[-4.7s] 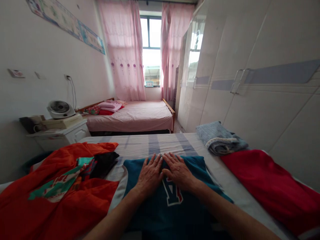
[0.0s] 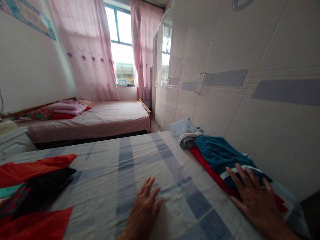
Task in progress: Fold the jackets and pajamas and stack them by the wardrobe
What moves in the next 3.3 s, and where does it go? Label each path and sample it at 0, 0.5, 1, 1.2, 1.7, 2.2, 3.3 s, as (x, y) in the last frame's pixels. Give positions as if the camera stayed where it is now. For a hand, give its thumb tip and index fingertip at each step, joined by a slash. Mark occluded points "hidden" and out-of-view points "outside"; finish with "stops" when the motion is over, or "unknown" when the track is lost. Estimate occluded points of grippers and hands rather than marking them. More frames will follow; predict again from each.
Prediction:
right hand: (233, 187)/(227, 168) (256, 195)/(238, 179) (191, 185)/(184, 172) (174, 161)/(171, 152) (179, 138)/(178, 131) (183, 141)/(182, 135) (158, 177)/(155, 170)

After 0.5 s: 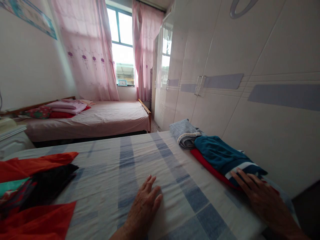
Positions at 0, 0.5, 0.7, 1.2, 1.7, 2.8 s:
right hand: (250, 191)/(234, 176) (189, 181)/(183, 169) (174, 159)/(171, 150) (179, 138)/(178, 131) (182, 141)/(181, 135) (158, 175)/(155, 168)

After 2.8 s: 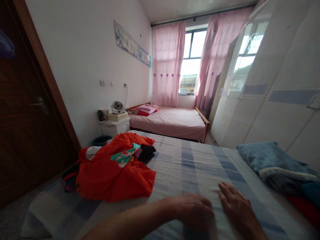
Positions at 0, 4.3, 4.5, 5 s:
orange hooded jacket: (115, 168) (226, 210) (239, 196) (222, 162)
left hand: (209, 224)/(213, 214) (228, 183)/(223, 191) (196, 128)/(197, 130) (172, 125)/(171, 124)
right hand: (222, 195)/(217, 186) outside (274, 159)/(263, 157) (302, 172)/(288, 166)

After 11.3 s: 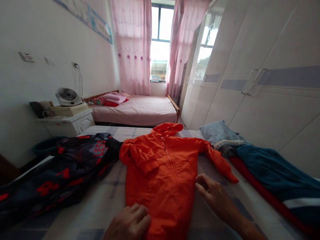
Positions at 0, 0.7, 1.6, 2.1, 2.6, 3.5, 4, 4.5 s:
orange hooded jacket: (165, 170) (175, 154) (171, 181) (169, 178) (170, 171) (172, 167) (174, 177) (177, 181)
left hand: (142, 215)/(149, 217) (164, 142)/(166, 148) outside/(145, 226) unknown
right hand: (197, 185)/(195, 183) (190, 166)/(193, 150) outside/(217, 217) (213, 213)/(199, 192) (235, 191)/(225, 176) (234, 193)/(219, 183) (247, 217)/(233, 203) (212, 167)/(206, 155)

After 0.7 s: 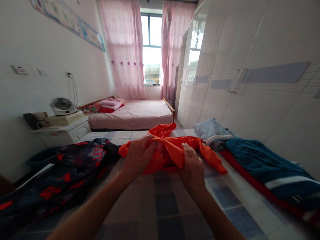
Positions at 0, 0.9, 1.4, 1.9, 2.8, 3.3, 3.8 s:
orange hooded jacket: (167, 150) (166, 176) (165, 175) (166, 168) (168, 163) (170, 174) (172, 175)
left hand: (155, 139)/(158, 145) (141, 229)/(144, 216) unknown
right hand: (182, 160)/(185, 146) (216, 222)/(208, 203) (205, 200)/(192, 184) (223, 179)/(215, 168) (222, 181)/(211, 174) (234, 201)/(223, 191) (201, 159)/(196, 150)

